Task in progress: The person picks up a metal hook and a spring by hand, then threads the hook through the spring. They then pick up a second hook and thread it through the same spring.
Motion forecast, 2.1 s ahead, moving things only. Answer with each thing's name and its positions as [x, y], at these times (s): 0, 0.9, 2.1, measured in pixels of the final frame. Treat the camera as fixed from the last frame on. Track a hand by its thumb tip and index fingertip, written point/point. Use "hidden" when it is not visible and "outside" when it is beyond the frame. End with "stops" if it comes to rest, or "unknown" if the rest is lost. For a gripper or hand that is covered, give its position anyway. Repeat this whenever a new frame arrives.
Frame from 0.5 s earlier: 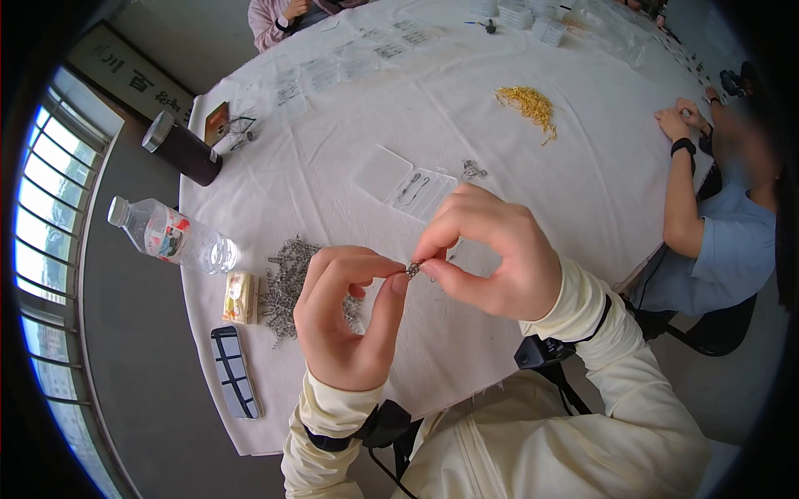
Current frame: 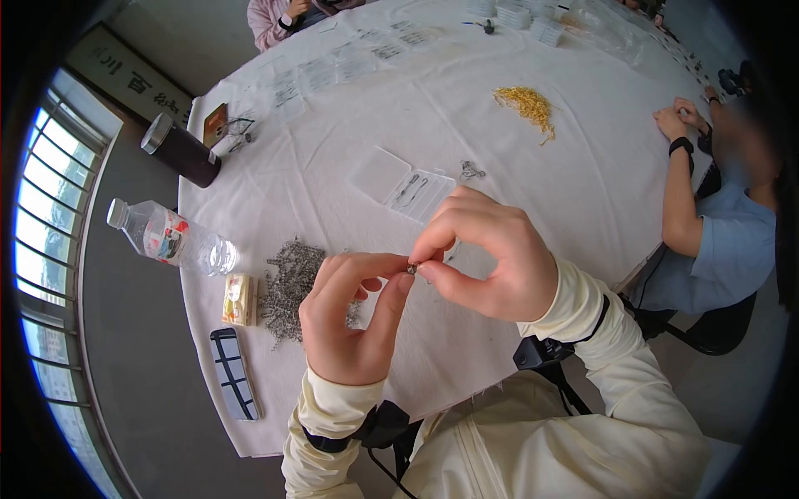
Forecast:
small metal spring with hook: [412, 268] [413, 271] [422, 284]
left hand: [403, 281]/[397, 264] [407, 284]/[402, 273] [417, 290]/[419, 269]

